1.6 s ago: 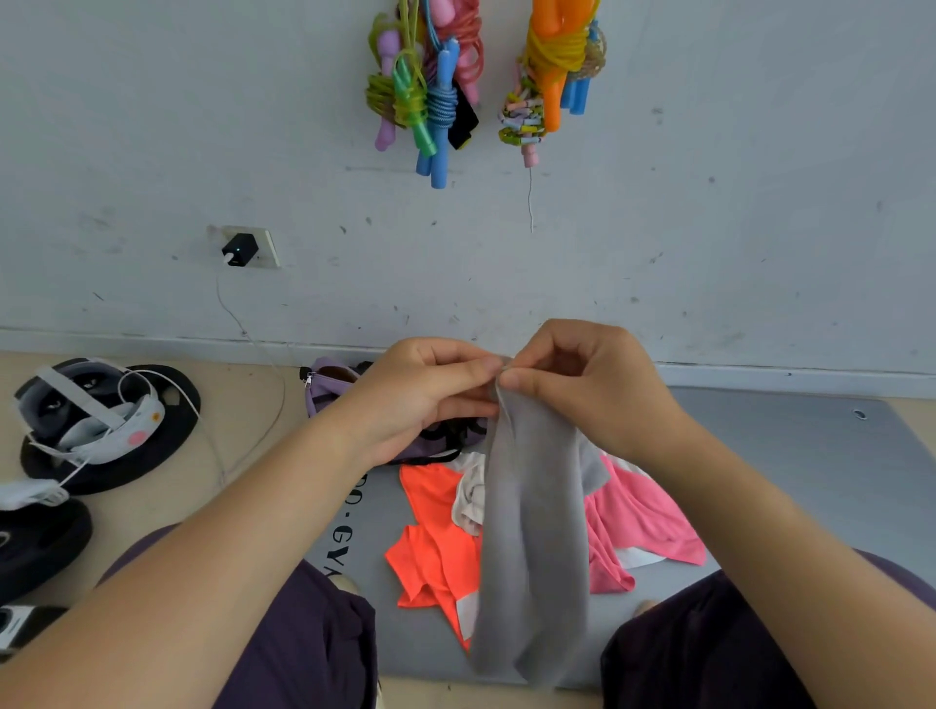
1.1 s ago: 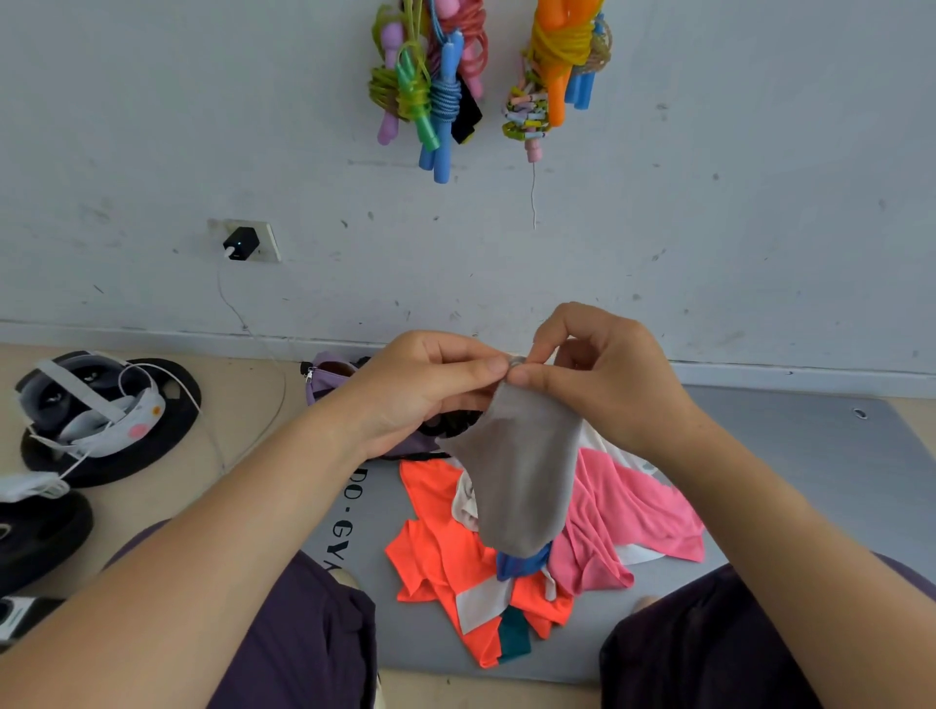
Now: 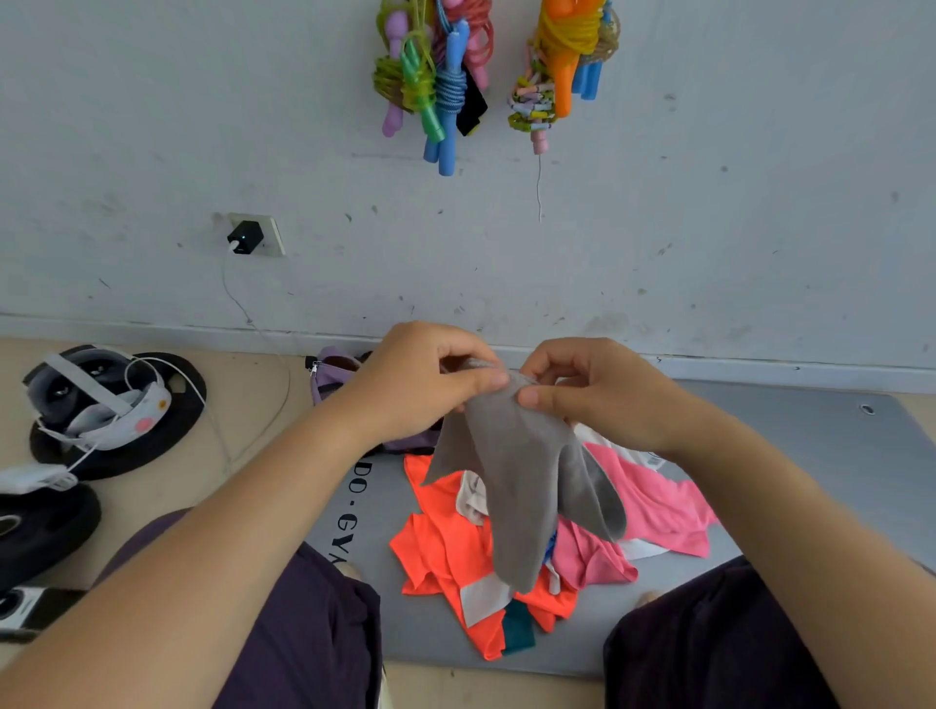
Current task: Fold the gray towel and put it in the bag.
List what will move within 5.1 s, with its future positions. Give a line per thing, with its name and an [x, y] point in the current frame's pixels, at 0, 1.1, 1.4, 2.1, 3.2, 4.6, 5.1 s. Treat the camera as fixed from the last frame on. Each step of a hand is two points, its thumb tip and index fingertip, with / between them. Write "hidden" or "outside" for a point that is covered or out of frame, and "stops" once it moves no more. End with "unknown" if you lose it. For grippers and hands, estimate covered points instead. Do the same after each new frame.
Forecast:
gray towel: [524, 471] [512, 418] [512, 417] [500, 398] [518, 462] [474, 422] [511, 419]
left hand: [503, 373]/[502, 373] [402, 343]/[410, 345] [396, 326]/[395, 343] [378, 311]/[366, 339] [509, 359]/[520, 367] [430, 317]/[442, 318] [457, 333]/[462, 342]
right hand: [519, 395]/[521, 394] [628, 345]/[616, 350] [620, 341]/[644, 351] [622, 329]/[632, 341] [518, 376]/[536, 371] [569, 363]/[568, 361] [576, 358]/[583, 353]

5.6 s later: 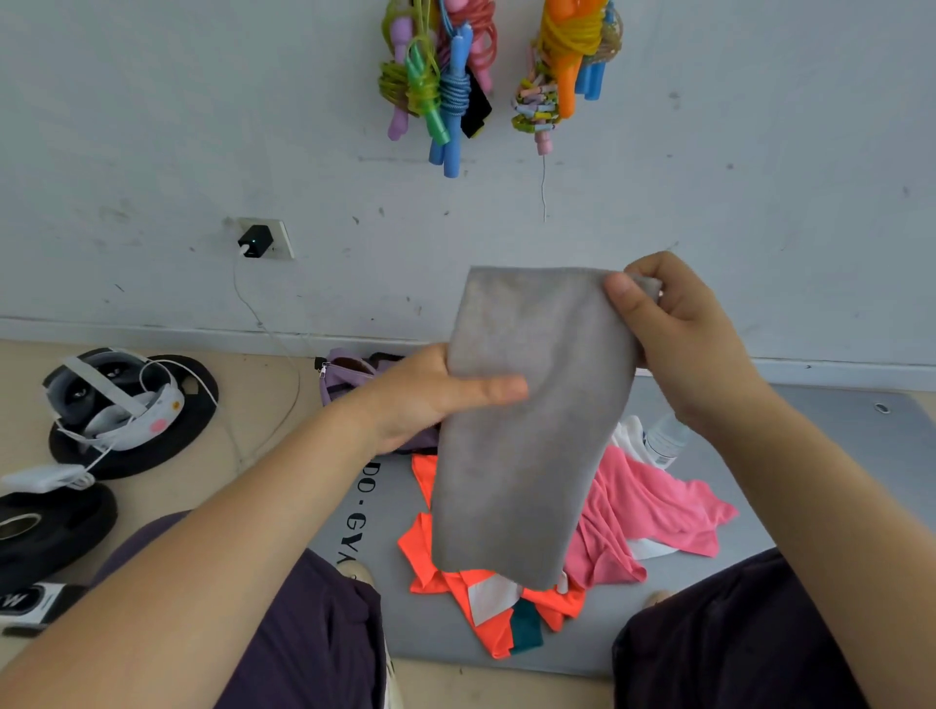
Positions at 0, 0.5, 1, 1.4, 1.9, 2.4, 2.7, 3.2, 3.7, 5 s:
gray towel: [534, 421] [520, 373] [517, 341] [508, 418] [510, 386] [528, 398] [527, 382] [518, 367] [533, 371] [477, 348]
left hand: [529, 384]/[533, 375] [481, 331]/[488, 321] [474, 325]/[483, 308] [465, 303]/[435, 267] [461, 348]/[466, 315] [480, 319]/[485, 321] [499, 367]/[511, 346] [477, 340]/[470, 297] [436, 300]/[436, 337] [489, 280]/[493, 300]
right hand: [611, 272]/[620, 295] [577, 318]/[559, 302] [575, 301]/[555, 288] [567, 314]/[574, 270] [566, 353]/[561, 328] [592, 294]/[582, 321] [593, 293]/[550, 321] [552, 343]/[554, 308] [587, 326]/[577, 358] [483, 324]/[467, 335]

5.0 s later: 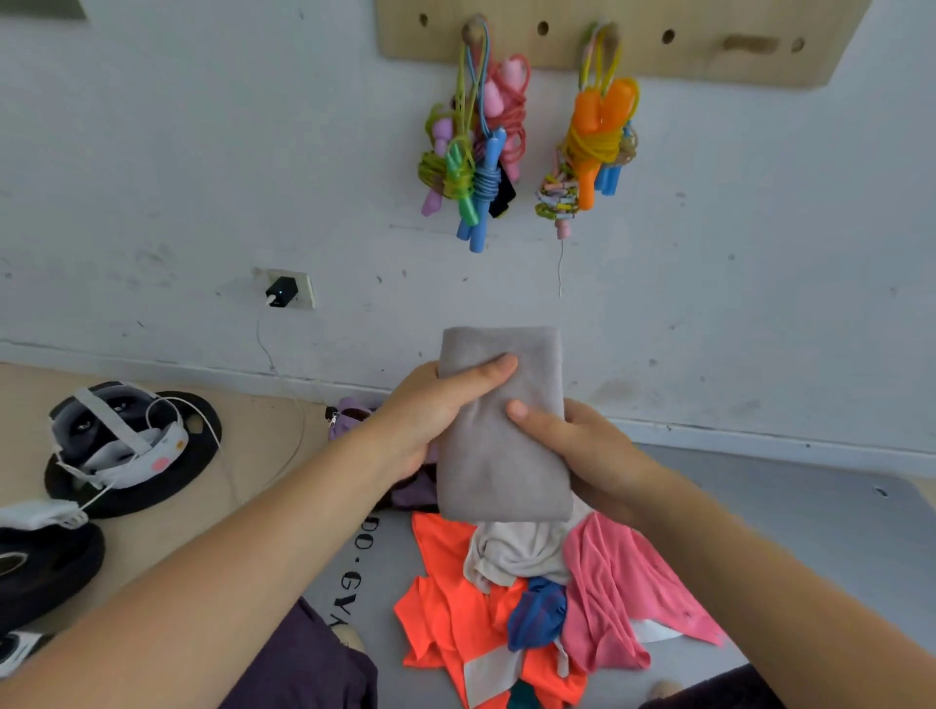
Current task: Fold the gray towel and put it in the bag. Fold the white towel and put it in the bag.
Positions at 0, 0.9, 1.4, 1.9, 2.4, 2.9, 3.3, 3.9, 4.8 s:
gray towel: [502, 424] [463, 452] [429, 457] [424, 430] [410, 442] [391, 442] stops
white towel: [522, 545] [522, 545] [522, 545] [522, 545] [522, 545] [522, 545] [522, 545] [522, 536] [527, 406]
purple duffel bag: [398, 465] [408, 430] [398, 409] [396, 412] [393, 403] [388, 411] [384, 407] [408, 475] [408, 475]
left hand: [519, 366]/[518, 379] [410, 462]/[382, 475] [403, 424]/[383, 382] [389, 443]/[376, 420] [389, 441]/[379, 420] [395, 462]/[380, 465] [396, 454]/[385, 459] [502, 534]/[492, 509] [529, 339]/[509, 350]
right hand: [511, 404]/[491, 409] [459, 441]/[460, 456] [423, 445]/[427, 462] [423, 429]/[435, 417] [406, 443]/[418, 450] [383, 453]/[391, 448] [402, 442]/[413, 439] [522, 541]/[534, 515] [586, 341]/[589, 347]

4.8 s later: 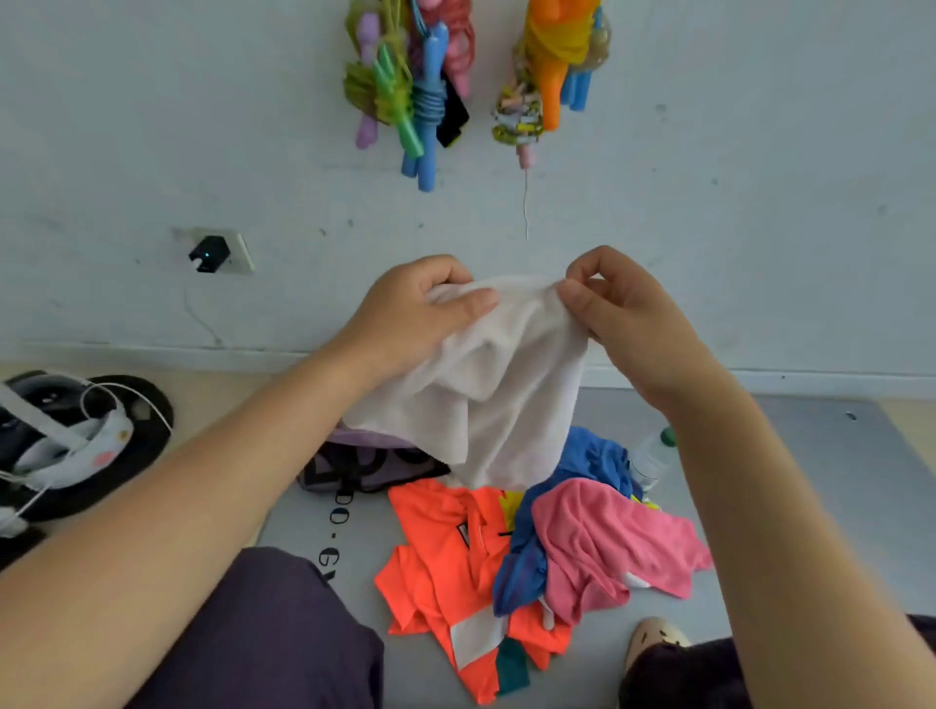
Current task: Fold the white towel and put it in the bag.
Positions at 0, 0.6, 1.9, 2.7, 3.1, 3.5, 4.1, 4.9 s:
white towel: [494, 377] [535, 585] [501, 616] [524, 547] [518, 599] [504, 518] [504, 523] [512, 538]
left hand: [493, 292]/[469, 308] [453, 429]/[440, 426] [513, 413]/[495, 425] [461, 334]/[424, 382] [565, 444]/[503, 463] [503, 367]/[488, 331] [533, 404]/[516, 355] [483, 420]/[480, 381]
right hand: [564, 289]/[568, 298] [581, 419]/[595, 420] [531, 451]/[543, 477] [558, 440]/[561, 471] [545, 430]/[535, 453] [547, 441]/[539, 449] [548, 442]/[549, 451] [557, 437]/[540, 404]

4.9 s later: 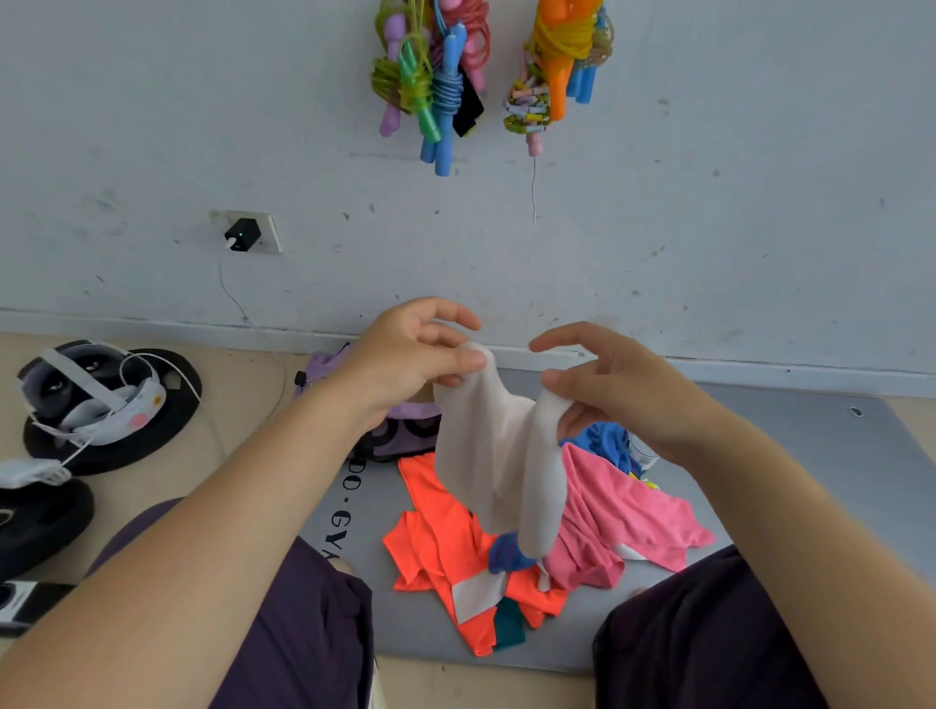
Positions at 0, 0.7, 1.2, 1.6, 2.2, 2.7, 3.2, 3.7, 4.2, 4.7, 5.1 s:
white towel: [502, 446] [508, 486] [482, 436] [533, 527] [510, 450] [501, 482] [518, 443] [494, 424] [517, 422] [519, 388] [486, 432]
left hand: [484, 361]/[482, 330] [488, 356]/[488, 369] [482, 343]/[483, 350] [508, 359]/[519, 370] [516, 366]/[540, 370] [499, 347]/[504, 344] [498, 366]/[496, 363] [405, 324]/[402, 337] [427, 363]/[431, 354] [398, 292]/[351, 336] [427, 325]/[423, 354]
right hand: [545, 376]/[532, 350] [534, 379]/[530, 374] [530, 390]/[543, 392] [507, 374]/[507, 376] [521, 361]/[553, 361] [525, 413]/[526, 412] [535, 396]/[548, 398] [615, 373]/[613, 366] [638, 339]/[627, 341] [621, 319]/[649, 355] [568, 383]/[556, 380]

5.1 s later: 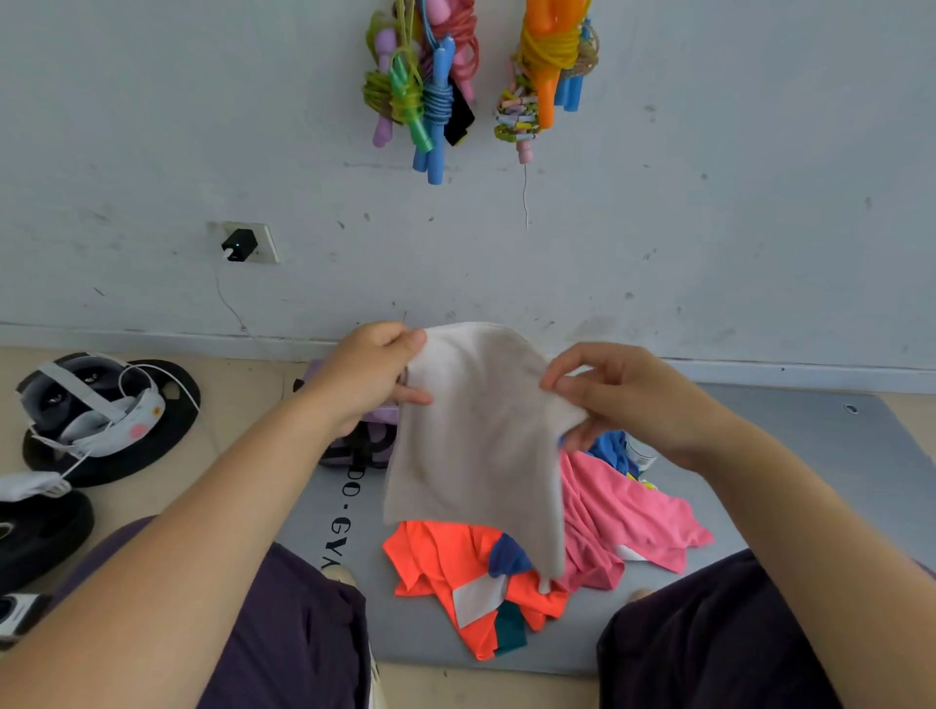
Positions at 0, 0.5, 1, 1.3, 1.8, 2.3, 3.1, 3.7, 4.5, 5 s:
white towel: [480, 436] [507, 470] [492, 442] [508, 428] [520, 426] [493, 390] [511, 411] [506, 421] [492, 408] [511, 393]
left hand: [421, 332]/[417, 360] [496, 362]/[515, 371] [499, 375]/[501, 359] [457, 358]/[458, 356] [466, 317]/[467, 331] [469, 350]/[481, 338] [469, 347]/[461, 306] [462, 352]/[457, 346] [460, 322]/[463, 346] [477, 392]/[471, 348]
right hand: [559, 386]/[547, 383] [515, 387]/[519, 386] [550, 397]/[563, 382] [572, 377]/[581, 372] [580, 334]/[588, 349] [551, 349]/[525, 357] [566, 344]/[563, 321] [565, 362]/[571, 357] [548, 369]/[557, 290] [547, 395]/[545, 359]

